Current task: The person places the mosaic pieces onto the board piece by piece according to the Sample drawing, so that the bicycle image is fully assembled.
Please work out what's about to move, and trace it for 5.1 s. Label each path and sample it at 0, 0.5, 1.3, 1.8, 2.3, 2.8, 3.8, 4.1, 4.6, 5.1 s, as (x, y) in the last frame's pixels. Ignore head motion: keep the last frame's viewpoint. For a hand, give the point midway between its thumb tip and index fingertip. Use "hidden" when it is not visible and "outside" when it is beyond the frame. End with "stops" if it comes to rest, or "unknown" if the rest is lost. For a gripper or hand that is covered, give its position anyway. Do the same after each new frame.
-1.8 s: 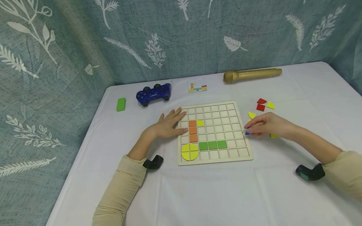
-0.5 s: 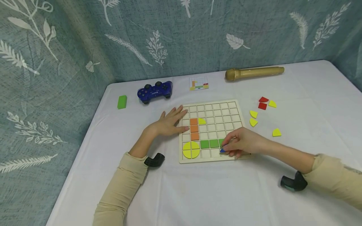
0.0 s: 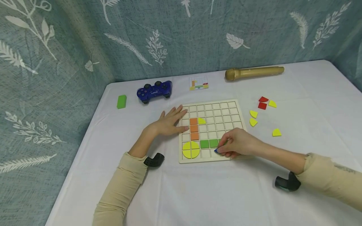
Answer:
right hand: (210, 150) (209, 150) (209, 142) (208, 145) (206, 149) (207, 147) (247, 119) (247, 114) (241, 120) (240, 121)

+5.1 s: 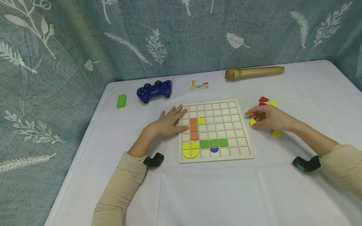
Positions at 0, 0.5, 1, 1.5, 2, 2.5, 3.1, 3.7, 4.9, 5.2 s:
yellow quarter-circle mosaic piece: (253, 122) (247, 122) (241, 132) (236, 147) (235, 151) stops
right hand: (240, 121) (236, 123) (231, 132) (226, 146) (226, 147) (226, 143) (228, 142) (249, 120) (263, 129) (264, 129)

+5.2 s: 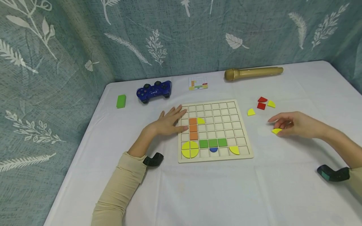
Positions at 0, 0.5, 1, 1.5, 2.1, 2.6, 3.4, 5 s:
yellow quarter-circle mosaic piece: (277, 131) (272, 126) (256, 131) (242, 137) (232, 142) stops
right hand: (263, 128) (259, 126) (245, 130) (232, 136) (223, 134) (221, 135) (229, 121) (237, 111)

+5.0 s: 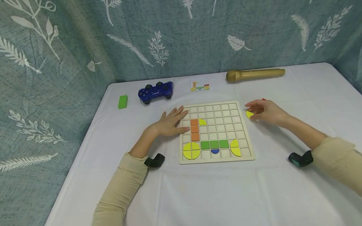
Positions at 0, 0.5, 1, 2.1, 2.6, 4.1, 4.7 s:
yellow quarter-circle mosaic piece: (249, 114) (251, 114) (252, 109) (248, 116) (245, 125) (245, 151) (246, 151)
right hand: (238, 112) (237, 111) (239, 111) (236, 117) (236, 124) (235, 147) (236, 145)

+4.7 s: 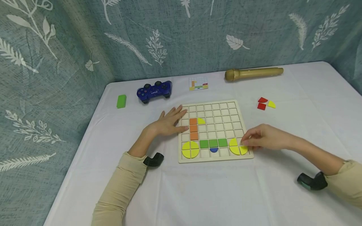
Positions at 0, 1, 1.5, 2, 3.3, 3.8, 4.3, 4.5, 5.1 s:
yellow quarter-circle mosaic piece: (271, 105) (271, 105) (271, 105) (271, 105) (271, 105) (268, 105) (262, 114) (257, 119) (246, 133)
right hand: (234, 144) (248, 128) (264, 109) (264, 103) (257, 103) (256, 105) (250, 113) (247, 118) (236, 131)

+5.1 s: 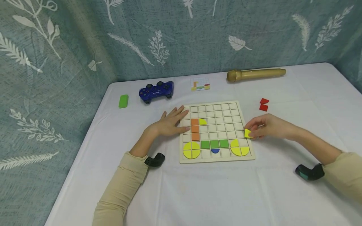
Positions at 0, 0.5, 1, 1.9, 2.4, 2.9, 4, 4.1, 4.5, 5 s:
yellow quarter-circle mosaic piece: (248, 134) (244, 141) stops
right hand: (238, 132) (234, 139) (235, 137) (249, 121) (262, 107) (259, 100) (251, 99) (251, 99) (251, 101) (252, 98)

